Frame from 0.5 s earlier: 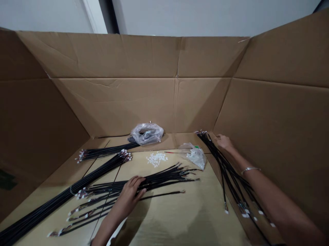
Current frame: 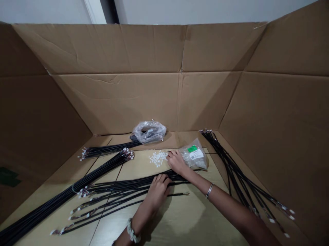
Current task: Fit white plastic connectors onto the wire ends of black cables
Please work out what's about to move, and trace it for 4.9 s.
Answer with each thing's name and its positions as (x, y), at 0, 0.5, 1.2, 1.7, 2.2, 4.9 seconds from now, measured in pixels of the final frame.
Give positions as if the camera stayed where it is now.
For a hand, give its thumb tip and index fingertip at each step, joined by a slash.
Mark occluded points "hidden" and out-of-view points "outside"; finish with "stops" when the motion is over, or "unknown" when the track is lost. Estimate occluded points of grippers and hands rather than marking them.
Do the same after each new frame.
small clear bag of white connectors: (194, 156) (198, 154) (199, 151) (199, 149) (203, 149) (193, 144)
left hand: (173, 190)/(172, 181) (172, 189)/(172, 181) (171, 189)/(171, 180) (177, 169)/(175, 162) (181, 163)/(179, 157) (175, 174)/(174, 167)
right hand: (165, 164)/(165, 158) (174, 157)/(174, 152) (197, 141)/(198, 137) (200, 136)/(201, 133) (202, 136)/(203, 133) (207, 162)/(207, 158)

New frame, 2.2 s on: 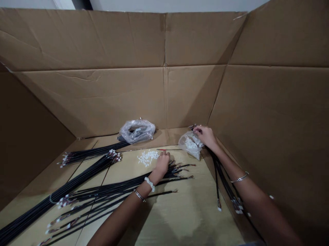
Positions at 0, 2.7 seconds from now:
small clear bag of white connectors: (191, 145) (176, 141)
left hand: (172, 160)/(170, 155) (165, 171)/(164, 165)
right hand: (191, 131)/(192, 129) (196, 158)/(197, 153)

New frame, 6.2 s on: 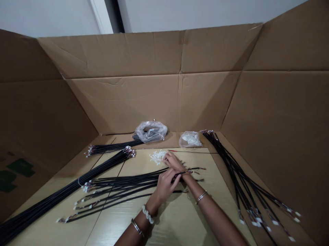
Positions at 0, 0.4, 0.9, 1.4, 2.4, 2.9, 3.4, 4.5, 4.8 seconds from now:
black cable with colored wire ends: hidden (176, 172) (170, 151) (157, 136) (152, 138) (157, 140) (162, 142) (163, 146) (163, 146)
white plastic connector: (165, 159) (186, 139) (197, 129) (181, 133) (175, 142) (173, 141) (170, 142) hidden hidden
right hand: (159, 156)/(159, 152) (183, 134)/(181, 131) (199, 127)/(200, 126) (181, 133)/(181, 130) (176, 143)/(177, 143) (170, 142)/(171, 139) (167, 140)/(168, 135) (165, 144)/(166, 143) (165, 139)/(167, 142)

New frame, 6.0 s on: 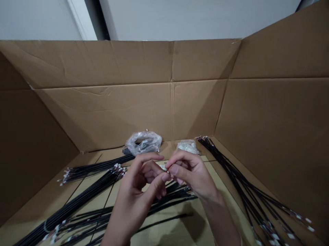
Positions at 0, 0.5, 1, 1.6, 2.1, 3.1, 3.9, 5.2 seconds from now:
black cable with colored wire ends: (167, 171) (163, 167) (165, 168) (157, 167) (154, 179) (154, 180) (145, 183) (160, 177)
left hand: (168, 170)/(165, 160) (164, 170)/(163, 162) (163, 169)/(169, 169) (160, 170)/(158, 164) (155, 183)/(146, 174) (151, 183)/(147, 179) (134, 192)/(149, 173) (155, 178)/(160, 183)
right hand: (165, 169)/(167, 167) (163, 158)/(161, 163) (164, 157)/(161, 162) (165, 162)/(163, 160) (164, 174)/(165, 170) (165, 176)/(166, 178) (156, 176)/(161, 176) (159, 181)/(158, 175)

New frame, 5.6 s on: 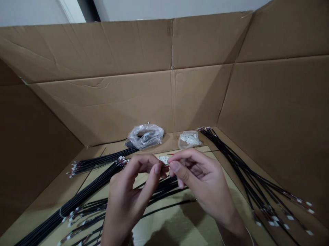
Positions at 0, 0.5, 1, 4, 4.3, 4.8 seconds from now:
black cable with colored wire ends: (162, 167) (157, 176) (157, 180) (159, 187) (157, 188) (153, 188)
left hand: (159, 165)/(163, 171) (150, 169)/(151, 176) (151, 176)/(153, 182) unknown
right hand: (166, 162)/(168, 166) (164, 172)/(167, 172) (169, 180)/(167, 187) (185, 184)/(166, 179) (180, 176)/(159, 179) (167, 177)/(152, 185)

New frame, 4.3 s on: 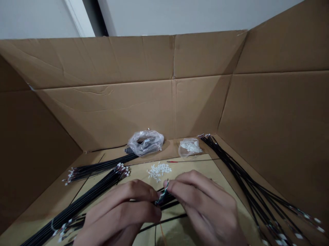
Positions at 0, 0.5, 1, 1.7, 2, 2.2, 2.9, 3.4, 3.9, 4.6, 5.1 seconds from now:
black cable with colored wire ends: (156, 202) (152, 202) (155, 200) (163, 203) (165, 202) (166, 201) (168, 199) (165, 175) (151, 167) (152, 170) (152, 181)
white plastic connector: hidden hidden (178, 197) (188, 184) hidden hidden hidden (208, 166) (190, 173) (180, 169) (183, 164)
left hand: (155, 218)/(157, 219) (156, 229)/(154, 223) (152, 207)/(150, 205) (157, 208)/(161, 215) (162, 203)/(165, 209) (163, 204)/(162, 203) (165, 195)/(161, 194) (170, 174)/(156, 171) (157, 168)/(142, 161) (161, 169)/(139, 164) (170, 181)/(137, 178)
right hand: (180, 189)/(159, 192) (167, 189)/(152, 199) (170, 197)/(165, 182) (179, 186)/(177, 181) (177, 184)/(175, 186) (180, 185)/(177, 191) (182, 173)/(177, 173) (204, 165)/(208, 167) (188, 173)/(185, 172) (178, 173)/(174, 164) (178, 168)/(177, 159)

